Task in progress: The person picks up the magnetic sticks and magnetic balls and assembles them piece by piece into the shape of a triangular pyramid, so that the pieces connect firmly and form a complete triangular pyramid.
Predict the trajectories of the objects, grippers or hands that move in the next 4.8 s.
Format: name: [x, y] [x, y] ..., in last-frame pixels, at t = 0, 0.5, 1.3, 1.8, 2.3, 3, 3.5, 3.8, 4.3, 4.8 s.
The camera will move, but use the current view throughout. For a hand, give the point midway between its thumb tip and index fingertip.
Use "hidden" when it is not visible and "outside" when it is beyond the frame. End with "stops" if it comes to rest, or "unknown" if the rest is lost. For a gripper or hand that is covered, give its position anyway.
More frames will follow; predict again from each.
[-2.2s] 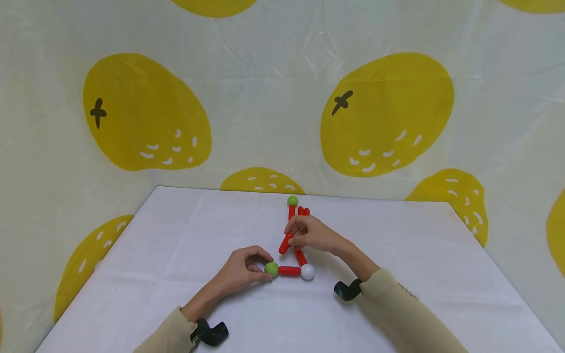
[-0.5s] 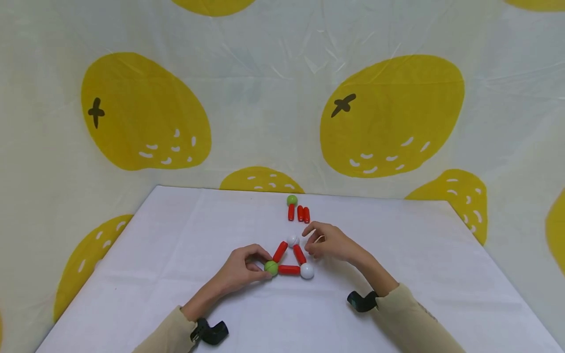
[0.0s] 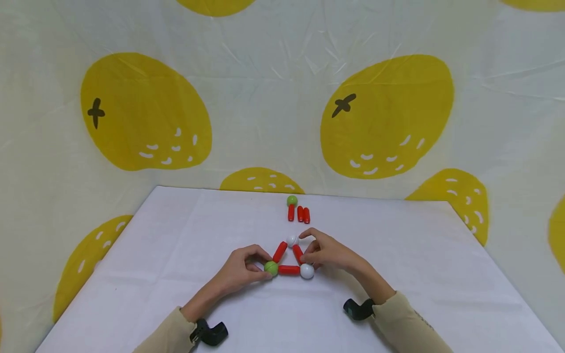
right hand: [305, 251] [304, 250] [303, 247] [303, 245] [302, 246] [304, 246] [305, 246] [312, 237] [321, 215] [314, 209]

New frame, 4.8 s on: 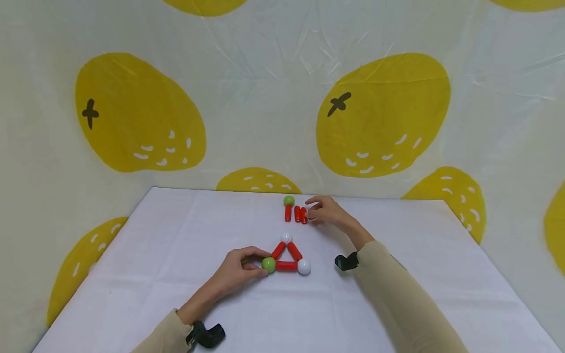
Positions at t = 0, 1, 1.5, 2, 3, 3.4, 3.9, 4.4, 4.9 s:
red magnetic stick: [304, 216] [304, 215] [308, 214] [308, 222] [302, 251] [300, 252] stops
right hand: [311, 209] [308, 212] [313, 209] [313, 217] [306, 249] [304, 250] [301, 250] [302, 250] [308, 229]

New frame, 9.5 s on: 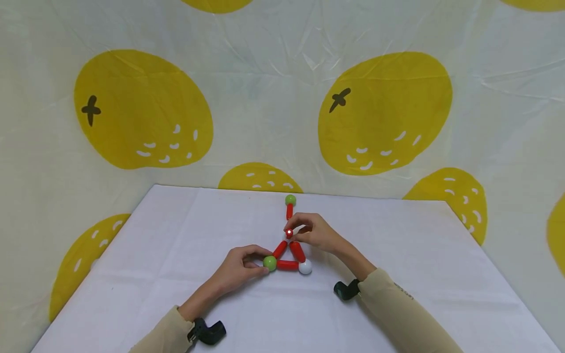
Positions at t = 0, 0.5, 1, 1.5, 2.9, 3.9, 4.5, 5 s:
red magnetic stick with green ball: [290, 206] [290, 206] [290, 206] [290, 206] [291, 211] [298, 206] [299, 213] [291, 229]
right hand: [293, 235] [298, 228] [305, 209] [302, 204] [296, 206] [302, 204] [304, 209] [298, 223]

